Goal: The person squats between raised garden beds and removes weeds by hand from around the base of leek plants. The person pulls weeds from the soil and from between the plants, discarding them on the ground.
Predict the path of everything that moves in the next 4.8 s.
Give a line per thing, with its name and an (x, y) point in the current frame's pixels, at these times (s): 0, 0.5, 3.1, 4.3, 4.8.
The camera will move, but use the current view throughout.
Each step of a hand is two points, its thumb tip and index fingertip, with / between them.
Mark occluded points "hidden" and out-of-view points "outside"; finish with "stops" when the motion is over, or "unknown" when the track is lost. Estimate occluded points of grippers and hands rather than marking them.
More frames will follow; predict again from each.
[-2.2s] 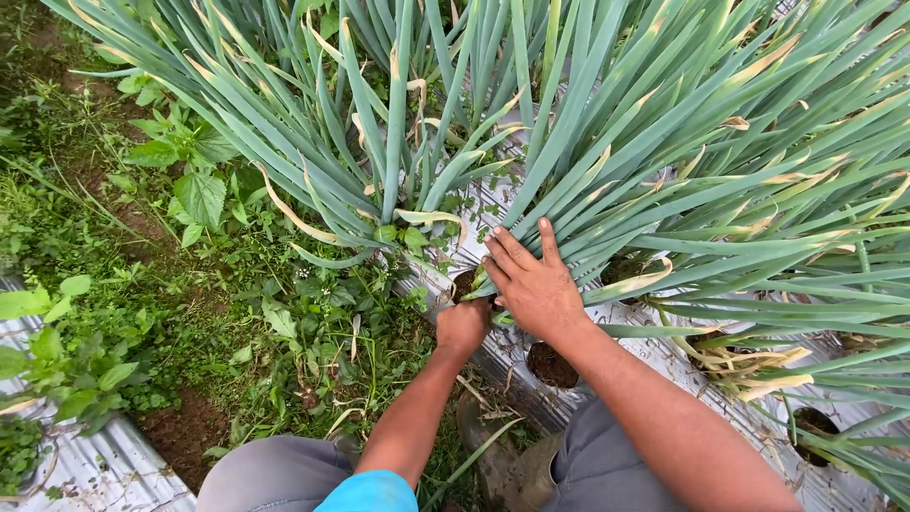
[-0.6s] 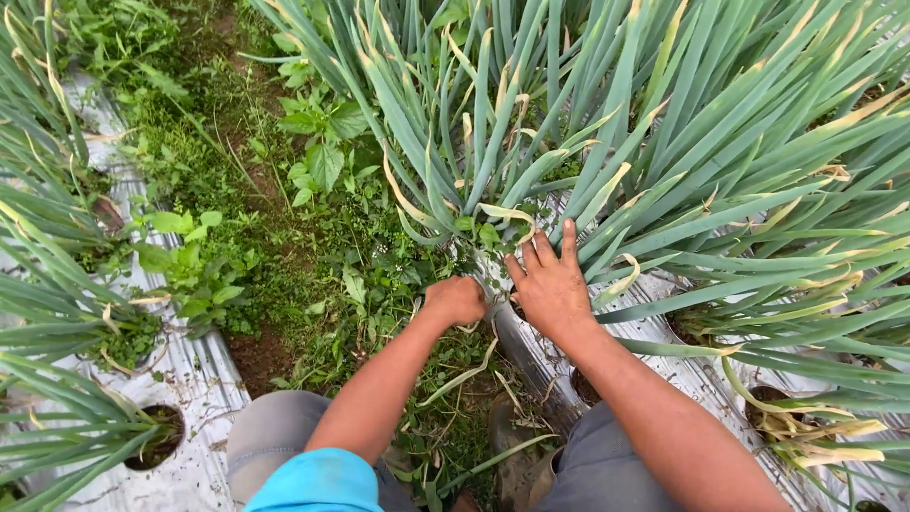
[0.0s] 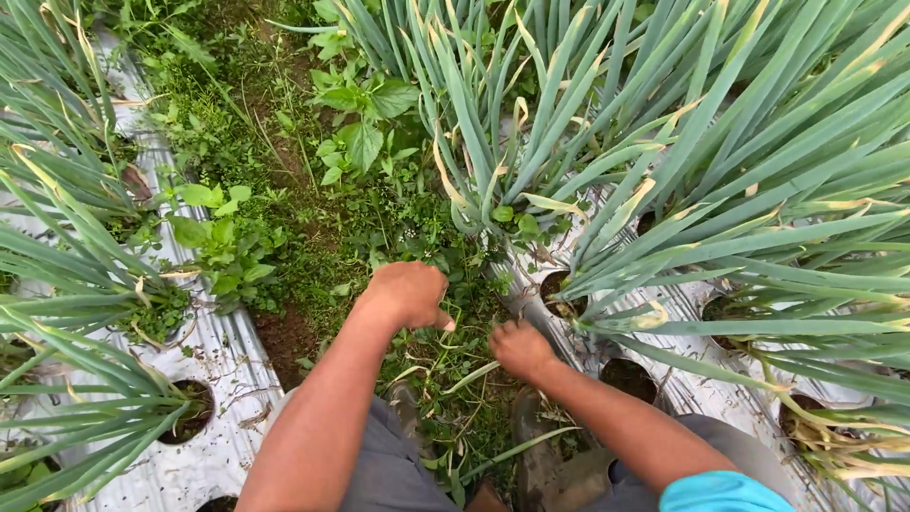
clump of dark leafy weeds: hidden (502, 287) (372, 366) hidden hidden
weed tuft with pointed leaves: hidden hidden hidden (467, 269) (416, 341)
left hand: (448, 326)/(431, 313) (439, 294)/(429, 289) outside (375, 252)/(361, 222) (393, 250)/(377, 221)
right hand: (499, 346)/(494, 338) (505, 294)/(500, 293) (400, 378)/(399, 374) (478, 290)/(473, 281) (424, 365)/(428, 362)

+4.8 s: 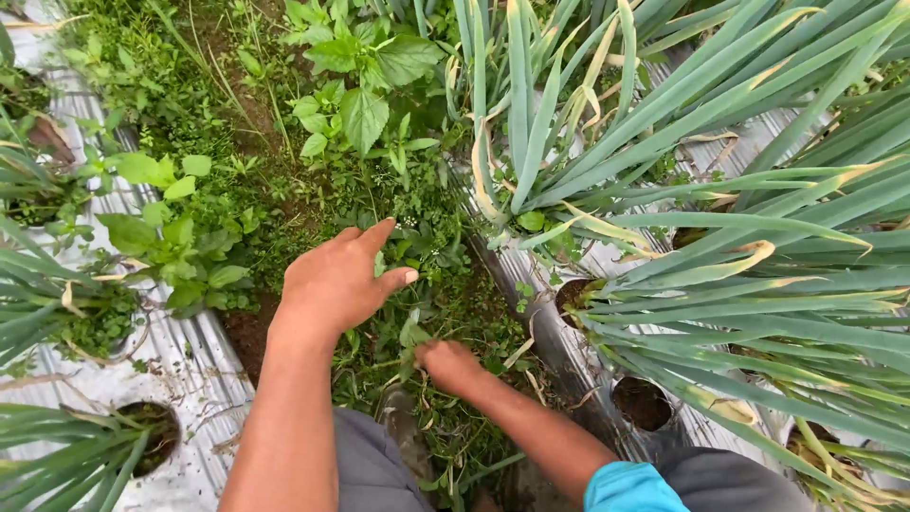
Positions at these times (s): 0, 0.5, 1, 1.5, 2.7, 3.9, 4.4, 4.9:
bunch of long-stemmed weeds: hidden hidden hidden hidden hidden (397, 196) (391, 325) hidden
left hand: (411, 271)/(386, 226) (362, 287)/(331, 237) (361, 285)/(328, 233) (371, 296)/(342, 248) (390, 291)/(357, 231) (343, 288)/(319, 234) (363, 297)/(342, 236) (355, 295)/(331, 244)
right hand: (421, 365)/(425, 361) (439, 268)/(428, 224) (426, 325)/(410, 313) (448, 276)/(450, 262) (420, 397)/(407, 400) (415, 216)/(415, 214) (374, 380)/(368, 362) (444, 244)/(452, 214)

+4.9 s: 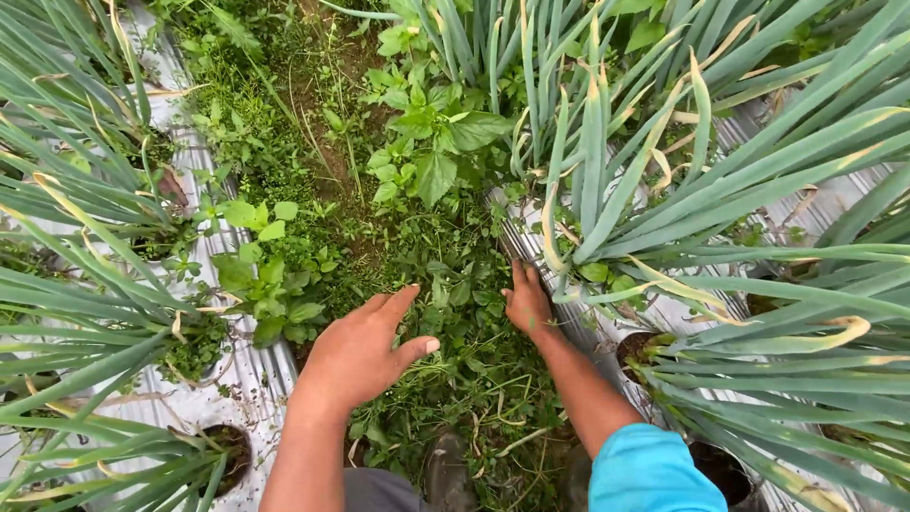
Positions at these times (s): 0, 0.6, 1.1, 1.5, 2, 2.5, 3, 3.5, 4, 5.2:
left hand: (435, 340)/(413, 289) (432, 341)/(409, 280) (470, 353)/(446, 294) (475, 356)/(452, 287) (495, 349)/(476, 280) (535, 350)/(506, 292) (615, 425)/(596, 371) (620, 457)/(597, 397) (654, 427)/(653, 364) (588, 336)/(588, 280)
right hand: (504, 287)/(514, 258) (450, 363)/(441, 367) (590, 310)/(614, 302) (590, 312)/(590, 300) (542, 385)/(536, 388) (562, 502)/(541, 467) outside/(664, 479) (756, 422)/(745, 391) (697, 475)/(655, 452) (615, 319)/(636, 307)

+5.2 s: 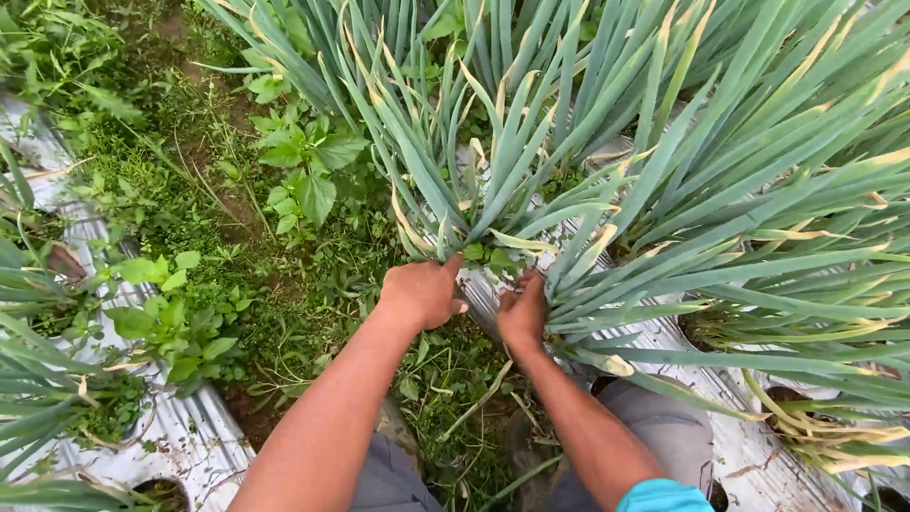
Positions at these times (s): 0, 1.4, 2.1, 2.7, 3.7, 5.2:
left hand: (463, 306)/(458, 261) (435, 282)/(439, 251) (445, 279)/(445, 250) (445, 276)/(448, 253) (441, 277)/(443, 252) (442, 271)/(445, 246)
right hand: (507, 294)/(522, 280) (506, 279)/(511, 274) (521, 273)/(562, 270) (507, 277)/(513, 286) (523, 269)/(526, 270) (483, 253)/(492, 263)

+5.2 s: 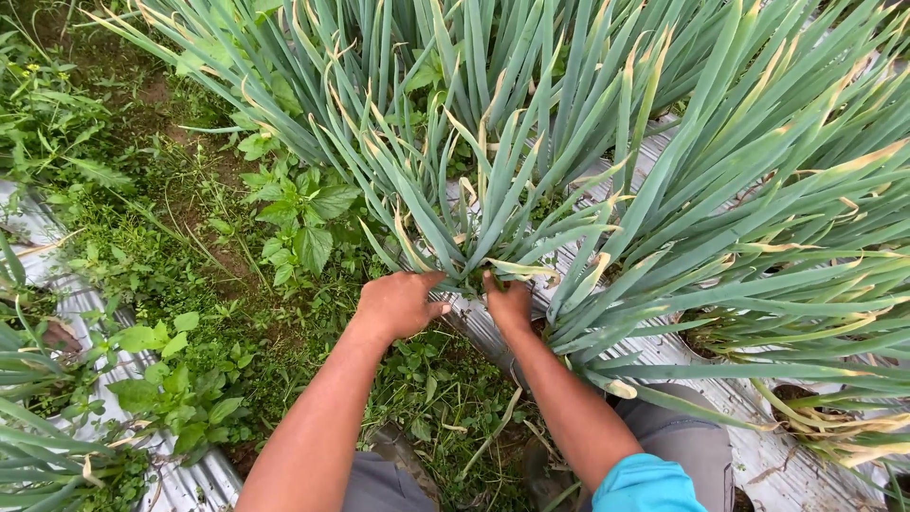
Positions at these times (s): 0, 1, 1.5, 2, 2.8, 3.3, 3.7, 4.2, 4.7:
small broadleaf weed with round leaves: (492, 279) (453, 391) hidden hidden hidden hidden hidden hidden hidden
left hand: (448, 308)/(447, 282) (449, 312)/(447, 285) (448, 313)/(444, 285) (447, 313)/(445, 285) (452, 301)/(456, 278) (459, 278)/(465, 255) (463, 277)/(465, 255) (458, 277)/(462, 254) (456, 279)/(459, 255)
right hand: (482, 283)/(492, 292) (466, 401)/(454, 385) (499, 288)/(503, 300) (498, 297)/(497, 302) (470, 335)/(475, 318) (457, 309)/(448, 296) (462, 310)/(458, 308) (449, 391)/(459, 379) (461, 296)/(466, 293)

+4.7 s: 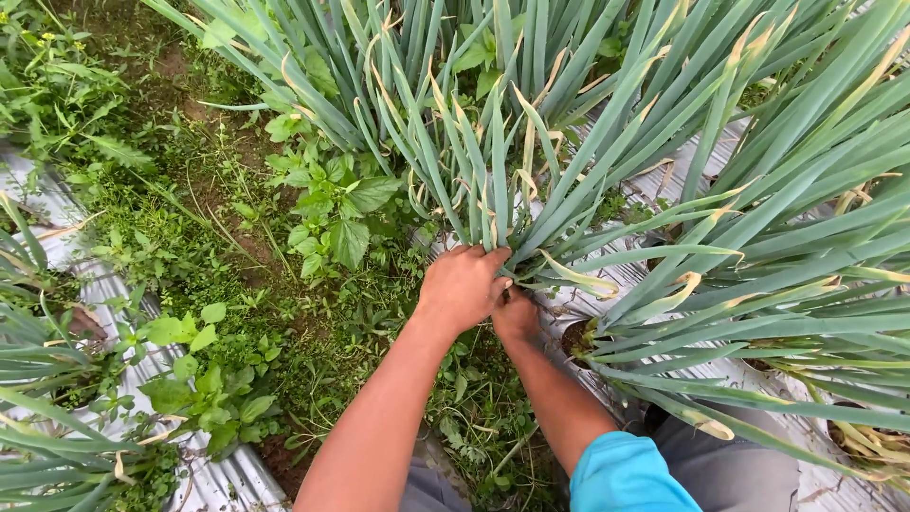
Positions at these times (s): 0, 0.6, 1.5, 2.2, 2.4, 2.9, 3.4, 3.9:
left hand: (503, 281)/(506, 254) (502, 288)/(503, 261) (495, 289)/(495, 261) (513, 321)/(509, 287) (566, 381)/(552, 353) (567, 306)/(575, 290) (492, 290)/(506, 279) (483, 281)/(492, 273)
right hand: (495, 291)/(499, 287) (492, 300)/(486, 301) (531, 291)/(536, 303) (527, 337)/(530, 335) (530, 342)/(529, 321) (555, 296)/(544, 274) (537, 272)/(555, 249) (537, 296)/(537, 299)

